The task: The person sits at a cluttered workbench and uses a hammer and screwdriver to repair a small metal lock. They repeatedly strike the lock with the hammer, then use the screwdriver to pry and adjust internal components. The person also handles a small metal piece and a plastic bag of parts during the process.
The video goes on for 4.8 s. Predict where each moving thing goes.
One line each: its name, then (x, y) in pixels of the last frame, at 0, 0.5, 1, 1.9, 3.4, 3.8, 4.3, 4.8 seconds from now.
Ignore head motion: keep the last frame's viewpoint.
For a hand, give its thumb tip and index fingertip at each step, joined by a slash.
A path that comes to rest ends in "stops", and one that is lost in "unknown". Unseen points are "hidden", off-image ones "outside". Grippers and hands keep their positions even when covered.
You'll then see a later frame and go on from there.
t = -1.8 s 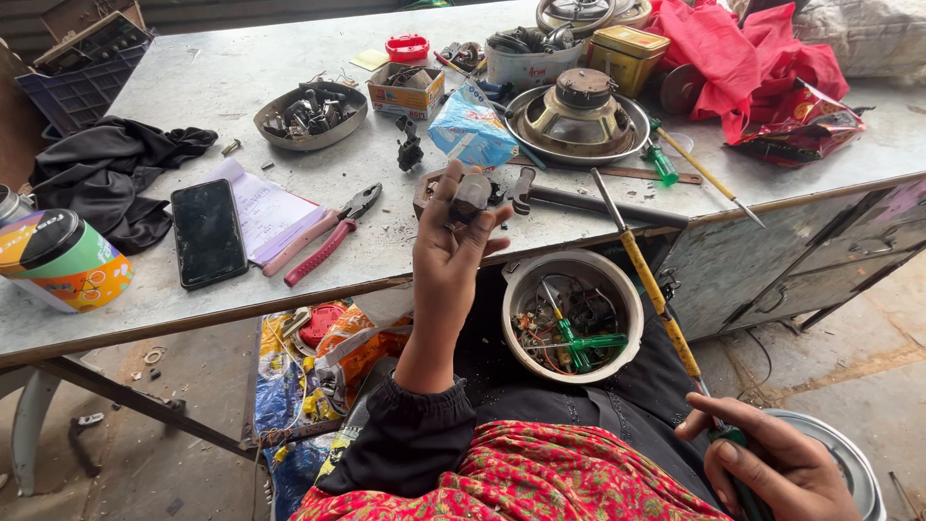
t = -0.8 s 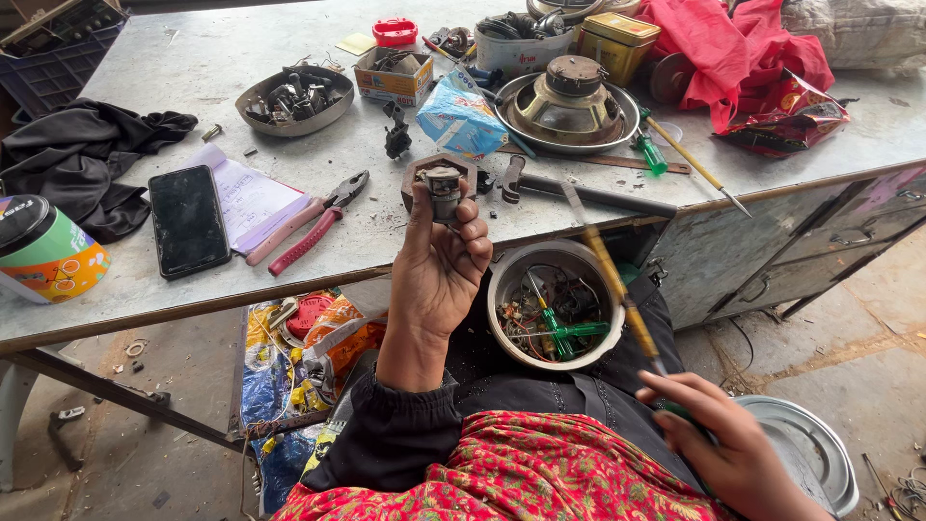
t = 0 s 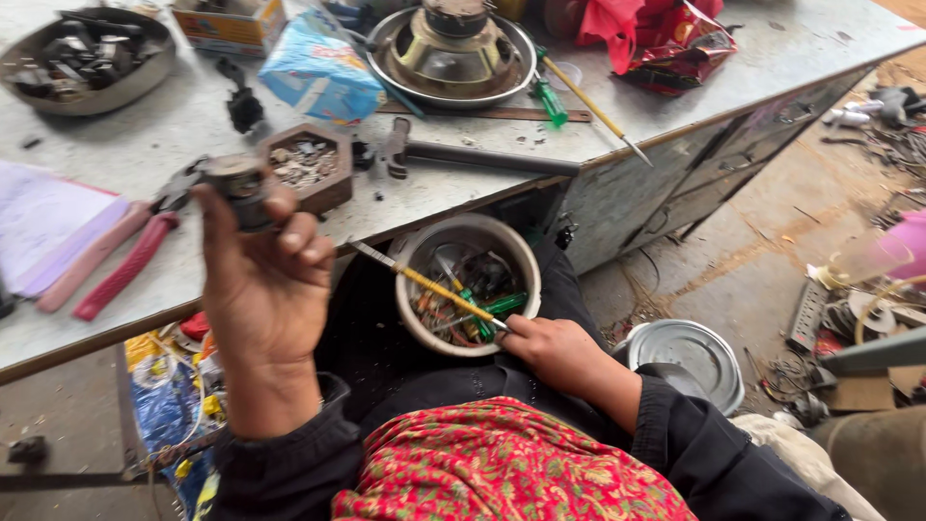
small grey metal lock: (240, 191) (197, 75) (308, 158) (327, 158) (344, 164) (343, 163) (342, 156) (348, 153)
long screwdriver with large green handle and yellow sleeve: (466, 304) (526, 247) (476, 125) stops
dark metal claw hammer: (472, 156) (472, 156) (472, 156) (453, 158) (414, 129) (423, 130) (492, 91) (620, 24)
left hand: (193, 201)/(254, 185) (229, 110)/(201, 79) (325, 179)/(300, 139) (333, 168)/(319, 154) (347, 188)/(334, 153) (346, 184)/(329, 149) stops
right hand: (525, 353)/(505, 342) (588, 295)/(560, 279) (523, 158)/(517, 156) (475, 182)/(472, 155) (459, 181)/(437, 120) (450, 176)/(433, 115) (510, 165)/(512, 102) (568, 164)/(566, 123)

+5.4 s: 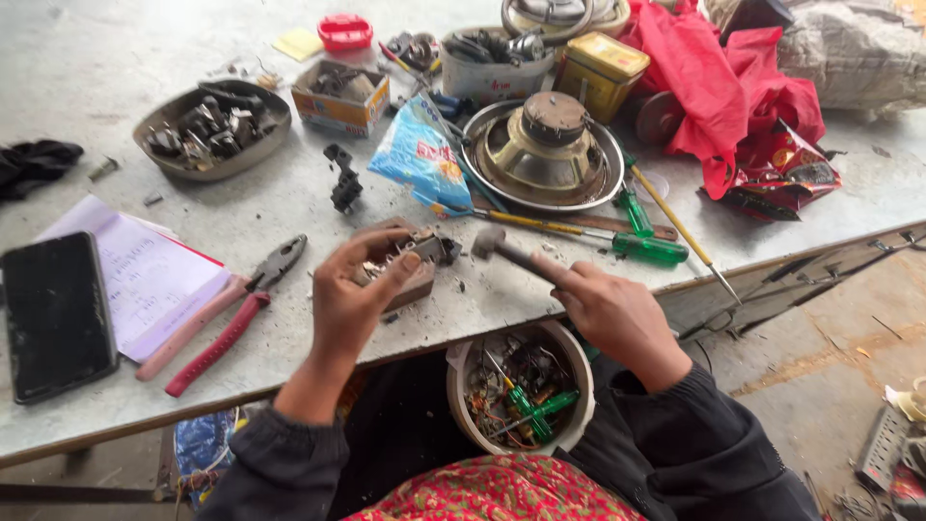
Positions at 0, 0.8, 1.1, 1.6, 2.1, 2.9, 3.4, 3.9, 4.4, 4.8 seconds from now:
small grey metal lock: (424, 253) (548, 384) (558, 410) (557, 424) (543, 392) (409, 260) (413, 261) stops
long screwdriver with large green handle and yellow sleeve: (567, 229) (567, 229) (567, 229) (567, 229) (567, 229) (565, 233) (630, 253) (453, 324) (337, 463) (387, 369)
left hand: (415, 265)/(409, 239) (537, 392)/(553, 383) (546, 422)/(564, 411) (551, 446)/(571, 437) (538, 422)/(541, 384) (410, 283)/(400, 245) (416, 285)/(396, 237) (353, 276)/(429, 240) (95, 425)/(208, 454) (202, 362)/(267, 316)
right hand: (561, 295)/(539, 254) (573, 386)/(557, 356) (587, 406)/(566, 380) (587, 414)/(558, 397) (566, 413)/(554, 374) (637, 261)/(641, 232) (711, 298)/(713, 278) (552, 395)/(517, 401) (501, 518)/outside (510, 469)/(496, 414)

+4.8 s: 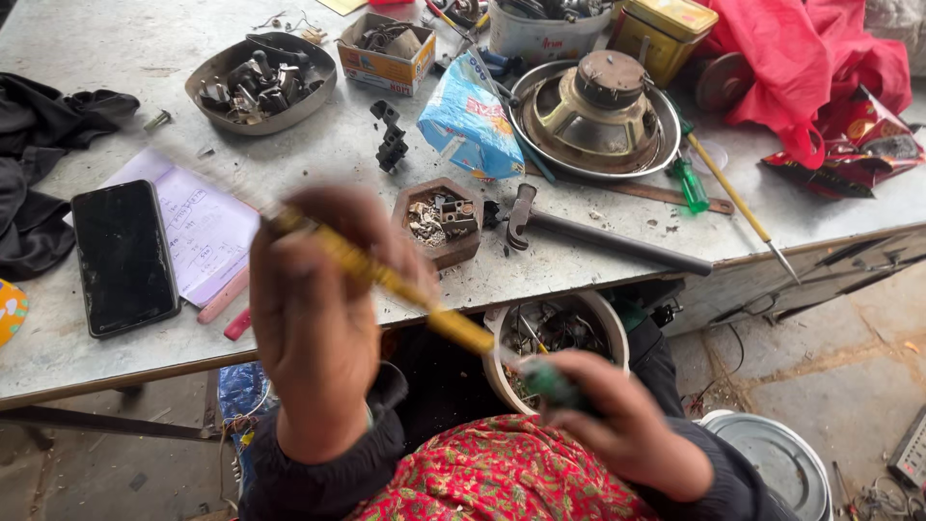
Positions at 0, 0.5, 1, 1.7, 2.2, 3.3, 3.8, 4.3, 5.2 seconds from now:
small grey metal lock: (459, 216) (459, 216) (461, 215) (468, 214) (473, 221) (482, 225) (485, 219) stops
long screwdriver with large green handle and yellow sleeve: (434, 311) (468, 250) (214, 238) (315, 206) (345, 198) (437, 111) (502, 110) (512, 106) (398, 119)
left hand: (287, 269)/(339, 237) (555, 306)/(618, 274) (54, 287)/(15, 229) (191, 234)/(181, 177) (229, 217)/(218, 158) (382, 30)/outside outside (519, 8)/outside (285, 41)/(301, 9)
right hand: (543, 420)/(532, 367) (643, 364)/(637, 279) (466, 230)/(465, 194) (480, 237)/(487, 191) (479, 240)/(478, 200) (484, 238)/(482, 201) (485, 237)/(486, 202) (493, 222)/(486, 196) (489, 237)/(505, 186)

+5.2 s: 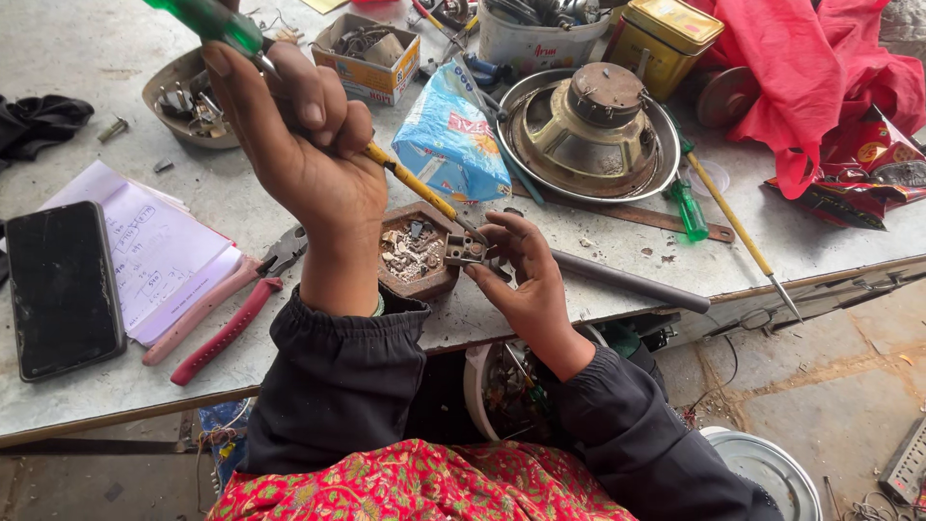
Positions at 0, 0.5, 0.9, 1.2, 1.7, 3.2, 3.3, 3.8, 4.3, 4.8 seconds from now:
small grey metal lock: (466, 250) (461, 252) (462, 249) (459, 250) (461, 247) (423, 237) (423, 237) (424, 238) (425, 239) (440, 243)
long screwdriver with large green handle and yellow sleeve: (368, 149) (337, 152) (343, 157) (345, 159) (356, 162) (329, 145) (336, 148) (349, 152) (365, 155) (469, 70)
left hand: (221, 71)/(244, 31) (167, 89)/(229, 75) (167, 92)/(217, 52) (173, 99)/(220, 53) (185, 90)/(243, 68) (153, 60)/outside (167, 56)/(191, 2) (187, 59)/(208, 1) (235, 64)/outside (458, 100)/(495, 53)
right hand: (471, 273)/(489, 218) (465, 274)/(485, 206) (465, 272)/(488, 203) (467, 272)/(478, 203) (464, 268)/(476, 201) (425, 260)/(435, 193) (426, 259)/(436, 193) (428, 262)/(434, 196) (430, 260)/(431, 199) (431, 258)/(442, 201)

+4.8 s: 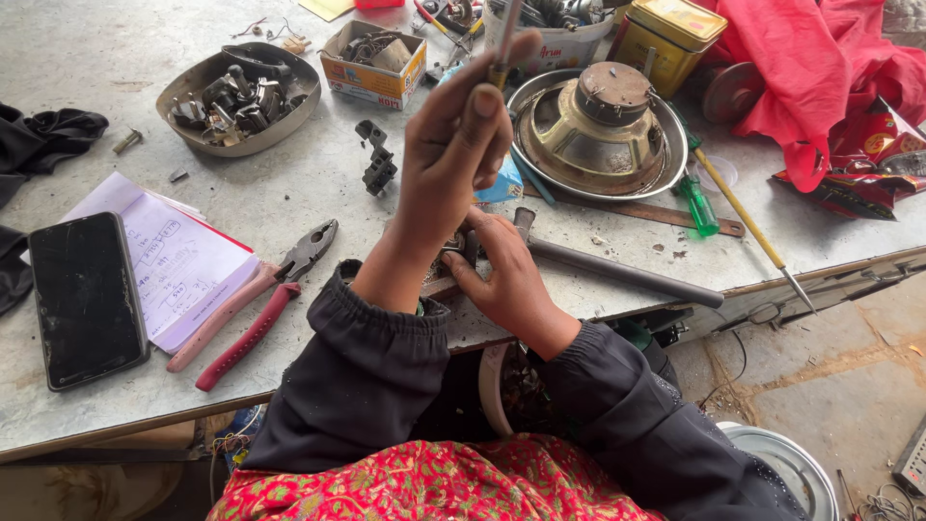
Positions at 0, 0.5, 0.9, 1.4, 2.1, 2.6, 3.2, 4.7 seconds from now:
small grey metal lock: (459, 246) (465, 239) hidden hidden hidden hidden hidden (512, 249)
long screwdriver with large green handle and yellow sleeve: (496, 75) (449, 95) (483, 77) (466, 82) (484, 95) (488, 106) (370, 59) (358, 88)
dark metal claw hammer: (602, 265) (602, 265) (600, 266) (744, 46) hidden hidden (625, 200) (608, 233)
left hand: (487, 105)/(520, 58) (440, 138)/(478, 163) (462, 146)/(506, 145) (450, 145)/(490, 161) (465, 159)/(506, 169) (463, 159)/(498, 169) (387, 125)/(441, 137) (367, 116)/(419, 117)
right hand: (449, 261)/(460, 204) (456, 258)/(471, 194) (567, 269)/(575, 238) (737, 123)/(788, 28) outside (812, 448)/(760, 343) (624, 220)/(621, 170) (519, 248)/(524, 231)

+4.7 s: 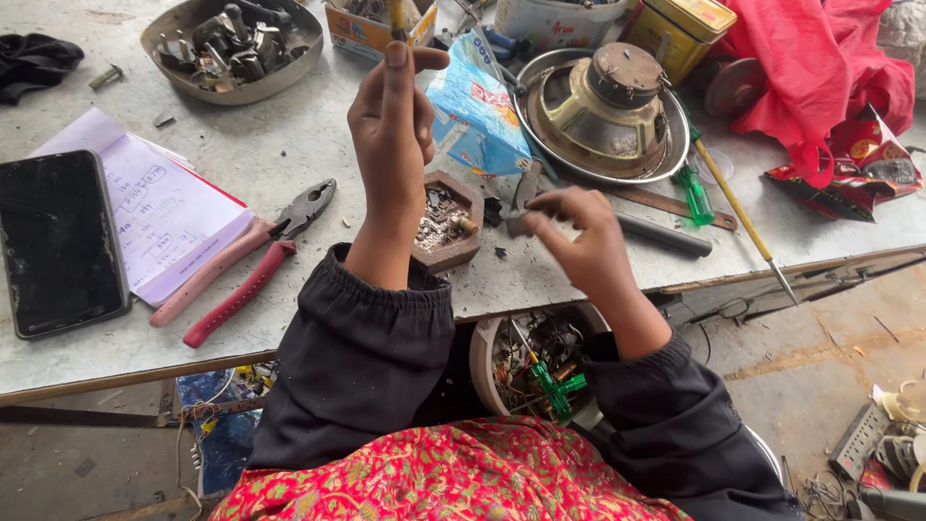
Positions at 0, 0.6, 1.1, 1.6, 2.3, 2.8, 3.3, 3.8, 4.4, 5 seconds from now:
long screwdriver with large green handle and yellow sleeve: (398, 20) (475, 49) (489, 117) (496, 130) stops
small metal piece: (466, 224) (487, 227) (627, 315) (709, 313) (670, 311) (679, 314) hidden hidden hidden hidden
left hand: (394, 59)/(444, 69) (453, 90)/(448, 93) (460, 141)/(441, 129) (451, 136)/(431, 110) (422, 133)/(415, 111) (435, 130)/(426, 104) (448, 130)/(437, 101) (444, 121)/(432, 104) (414, 92)/(410, 71) (520, 230)/(516, 188)
right hand: (528, 220)/(532, 203) (500, 228)/(495, 218) (653, 312)/(626, 304) (721, 316)/(716, 306) (681, 308)/(676, 308) (693, 321)/(681, 304) (680, 299)/(672, 292) (673, 294)/(672, 281) (669, 291)/(657, 290) (694, 318)/(685, 321)

